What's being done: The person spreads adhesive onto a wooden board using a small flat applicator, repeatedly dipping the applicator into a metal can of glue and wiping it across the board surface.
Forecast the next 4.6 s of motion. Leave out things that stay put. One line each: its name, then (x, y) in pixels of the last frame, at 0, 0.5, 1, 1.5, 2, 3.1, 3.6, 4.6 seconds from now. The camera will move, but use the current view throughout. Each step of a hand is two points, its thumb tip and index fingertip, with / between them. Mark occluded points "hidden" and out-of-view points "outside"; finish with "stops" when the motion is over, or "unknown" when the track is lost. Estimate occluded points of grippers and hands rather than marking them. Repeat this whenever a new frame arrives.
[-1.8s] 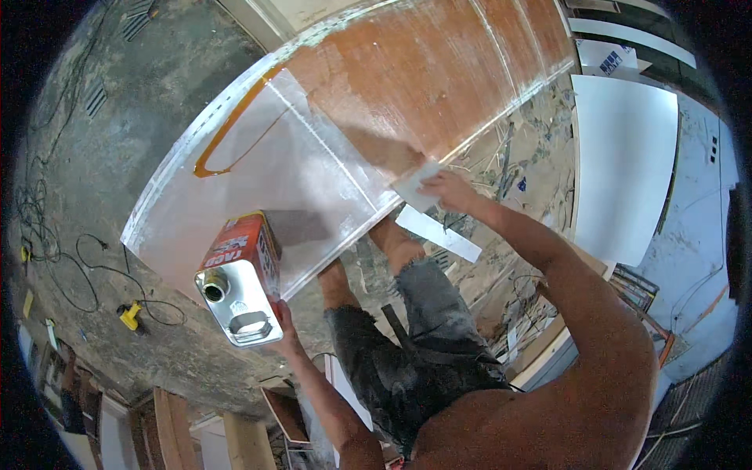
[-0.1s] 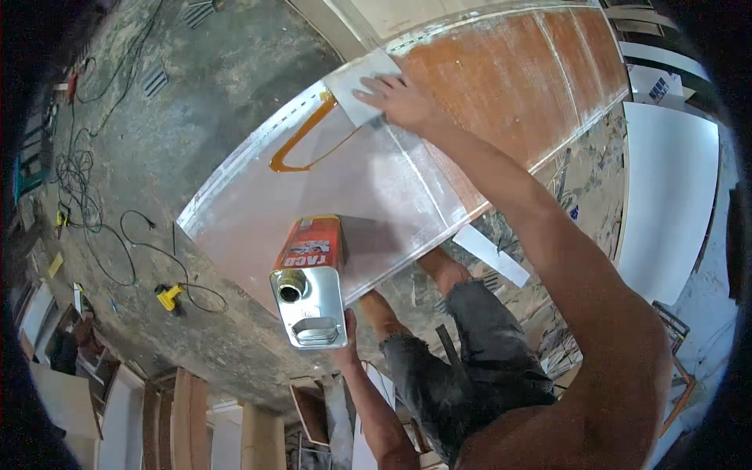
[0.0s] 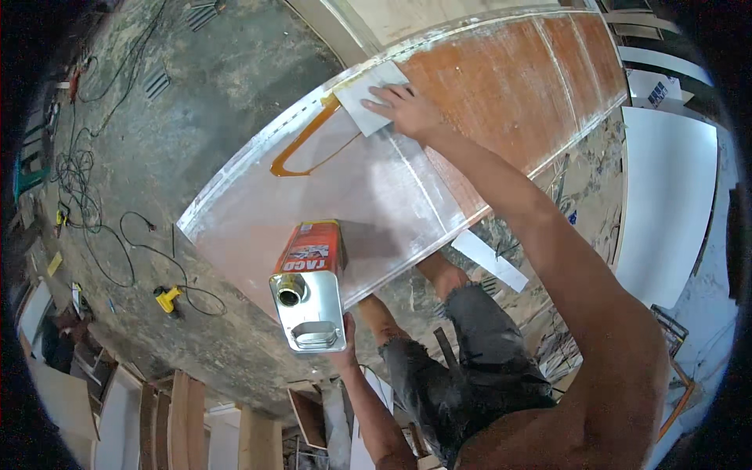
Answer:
flat white glue spreader: (372, 99) (427, 223) (354, 84) (463, 235) (444, 211) (322, 116) (374, 193) (375, 178)
left hand: (346, 314)/(335, 312) (347, 311)/(332, 309) (350, 304)/(335, 304) (343, 307)/(302, 301) (331, 309)/(280, 300) (341, 320)/(309, 311) (341, 321)/(306, 311) (331, 316)/(287, 305)
right hand: (393, 115)/(361, 99) (442, 223)/(417, 212) (381, 96)/(364, 84) (481, 245)/(463, 239) (468, 225)/(439, 212) (351, 138)/(316, 127) (393, 213)/(368, 206) (393, 193)/(373, 185)

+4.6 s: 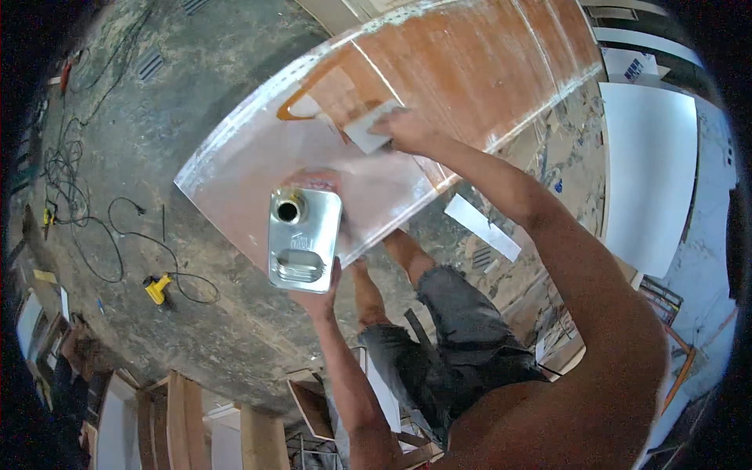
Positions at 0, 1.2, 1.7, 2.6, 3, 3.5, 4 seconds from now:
red and silver metal glue can: (305, 233) (270, 364) (267, 353) (202, 346) (209, 344) (254, 342) (268, 349)
flat white glue spreader: (374, 126) (285, 118) (296, 104) (307, 64) (302, 95) (405, 216) (345, 200)
left hand: (338, 261)/(291, 252) (299, 376)/(261, 382) (297, 378)/(254, 377) (226, 368)/(188, 361) (232, 364)/(192, 359) (276, 365)/(227, 358) (294, 374)/(244, 359)
right hand: (392, 139)/(373, 133) (310, 135)/(281, 123) (313, 123)/(286, 113) (331, 72)/(322, 58) (331, 94)/(309, 85) (420, 229)/(408, 219) (371, 218)/(347, 198)

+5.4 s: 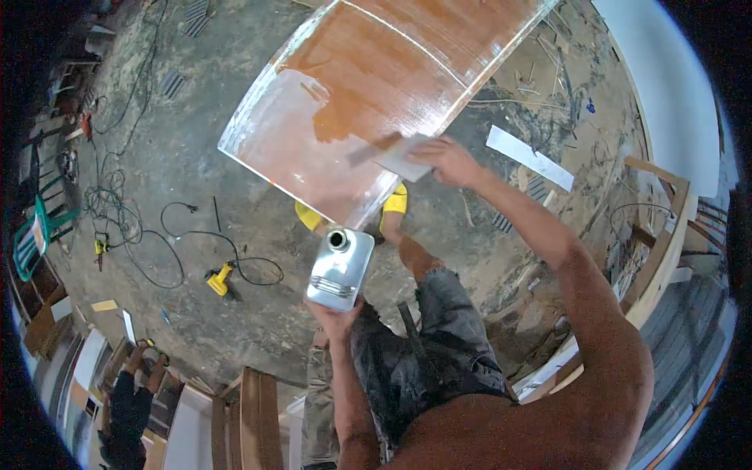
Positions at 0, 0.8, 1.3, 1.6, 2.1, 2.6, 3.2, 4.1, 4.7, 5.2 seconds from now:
red and silver metal glue can: (341, 269) (299, 270) (320, 286) (344, 298) (259, 320) (223, 324) (278, 320) (295, 321) (260, 322) (245, 308)
flat white glue spreader: (407, 156) (311, 118) (443, 213) (333, 152) (327, 123) (288, 203) (304, 152) (316, 177) (348, 189) (360, 176)
left hand: (363, 294)/(321, 280) (315, 293)/(276, 284) (341, 312)/(296, 299) (356, 326)/(312, 304) (274, 344)/(233, 333) (239, 344)/(208, 338) (292, 344)/(252, 332) (312, 347)/(269, 334) (280, 345)/(243, 339) (262, 332)/(225, 322)
right hand: (437, 169)/(413, 157) (327, 114)/(318, 114) (461, 209)/(441, 201) (360, 164)/(338, 153) (345, 135)/(336, 126) (310, 215)/(291, 201) (323, 162)/(308, 159) (333, 193)/(314, 185) (362, 196)/(348, 194) (386, 195)/(360, 177)

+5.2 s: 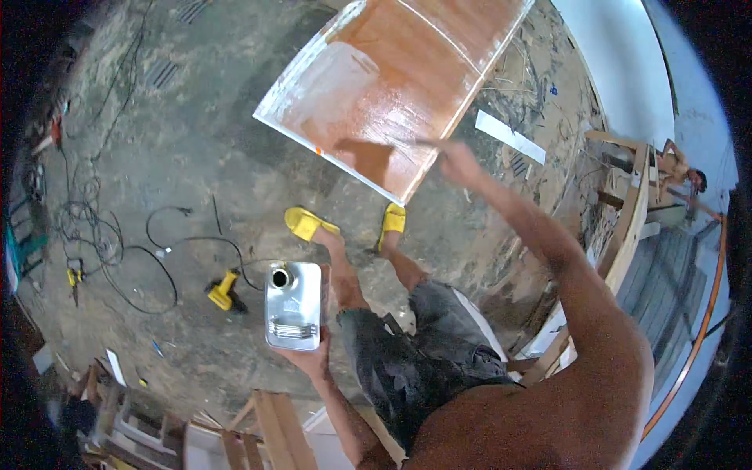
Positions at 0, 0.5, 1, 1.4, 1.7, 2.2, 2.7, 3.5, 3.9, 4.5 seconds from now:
red and silver metal glue can: (296, 305) (250, 300) (144, 239) (88, 141) (113, 82) (110, 76) (102, 60) (125, 87) (110, 81) (118, 86)
flat white glue spreader: (416, 142) (325, 92) (328, 41) (285, 13) (316, 76) (347, 79) (314, 76) (309, 104) (285, 86) (339, 136)
left hand: (323, 329)/(272, 328) (272, 328)/(221, 318) (162, 274)/(122, 253) (90, 181)/(71, 157) (95, 109)/(88, 77) (89, 110)/(92, 66) (80, 87)/(87, 44) (95, 121)/(108, 62) (82, 117)/(92, 62) (90, 119)/(106, 60)
right hand: (441, 158)/(418, 143) (349, 113)/(346, 93) (327, 52)/(336, 47) (282, 32)/(295, 21) (312, 88)/(321, 73) (347, 97)/(358, 95) (292, 79)/(313, 65) (293, 115)/(298, 113) (269, 107)/(284, 92) (329, 160)/(336, 136)

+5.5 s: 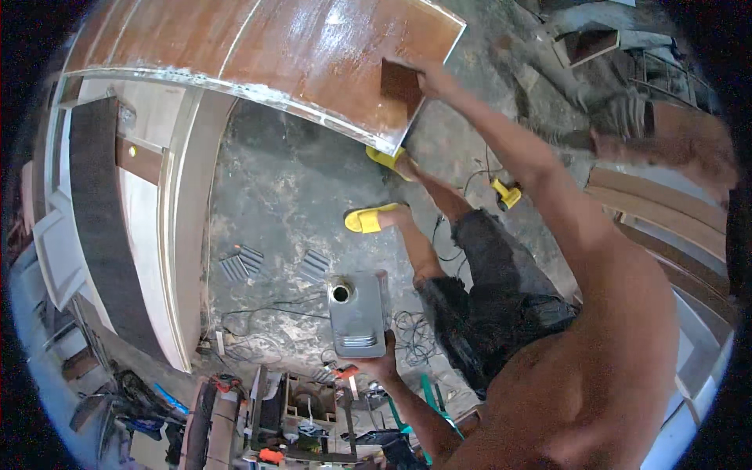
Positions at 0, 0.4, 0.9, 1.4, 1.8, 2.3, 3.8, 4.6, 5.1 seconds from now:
red and silver metal glue can: (358, 314) (361, 324) (344, 323) (368, 305) (377, 318) (355, 335) outside outside outside
flat white glue spreader: (402, 66) (391, 204) (389, 140) (372, 176) (382, 122) (318, 210) hidden hidden hidden
left hand: (386, 332)/(340, 338) (390, 337)/(340, 351) (377, 343)/(332, 353) (397, 328)/(350, 326) (403, 336)/(357, 338) (393, 350)/(347, 354) outside outside outside
right hand: (414, 94)/(403, 81) (407, 203)/(399, 197) (444, 154)/(404, 142) (400, 174)/(385, 159) (397, 138)/(391, 129) (353, 203)/(346, 201) unknown

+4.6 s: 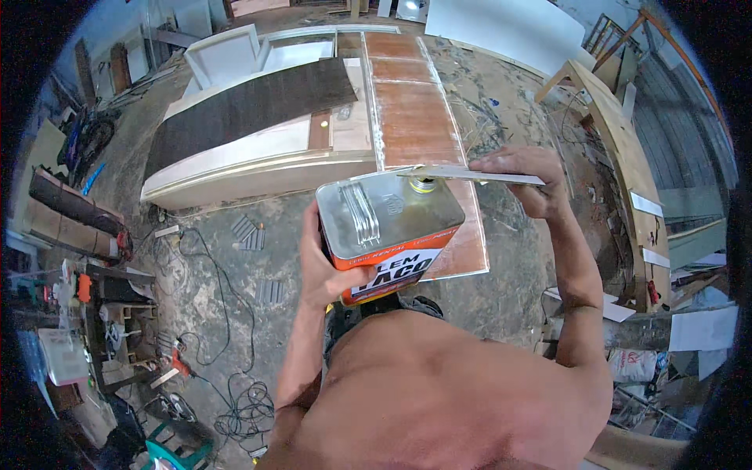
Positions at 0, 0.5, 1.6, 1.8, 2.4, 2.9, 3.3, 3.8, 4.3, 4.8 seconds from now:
red and silver metal glue can: (388, 233) (401, 215) (414, 198) (409, 199) (306, 200) (213, 201) (191, 197) (212, 135) (227, 94) (224, 90)
flat white glue spreader: (468, 175) (471, 170) (495, 122) (469, 147) (438, 46) (257, 124) (217, 137) (224, 81) (253, 43) (234, 21)
left hand: (372, 269)/(338, 196) (387, 253)/(351, 183) (407, 231)/(361, 169) (403, 232)/(356, 174) (307, 226)/(266, 190) (211, 228)/(185, 201) (192, 224)/(167, 201) (212, 154)/(186, 147) (227, 107)/(201, 106) (227, 103)/(198, 102)
right hand: (505, 178)/(484, 168) (502, 173)/(486, 162) (522, 139)/(511, 125) (503, 145)/(488, 137) (468, 66)/(456, 51) (277, 123)/(251, 121) (242, 138)/(217, 132) (251, 80)/(228, 72) (274, 47)/(255, 46) (262, 16)/(236, 18)

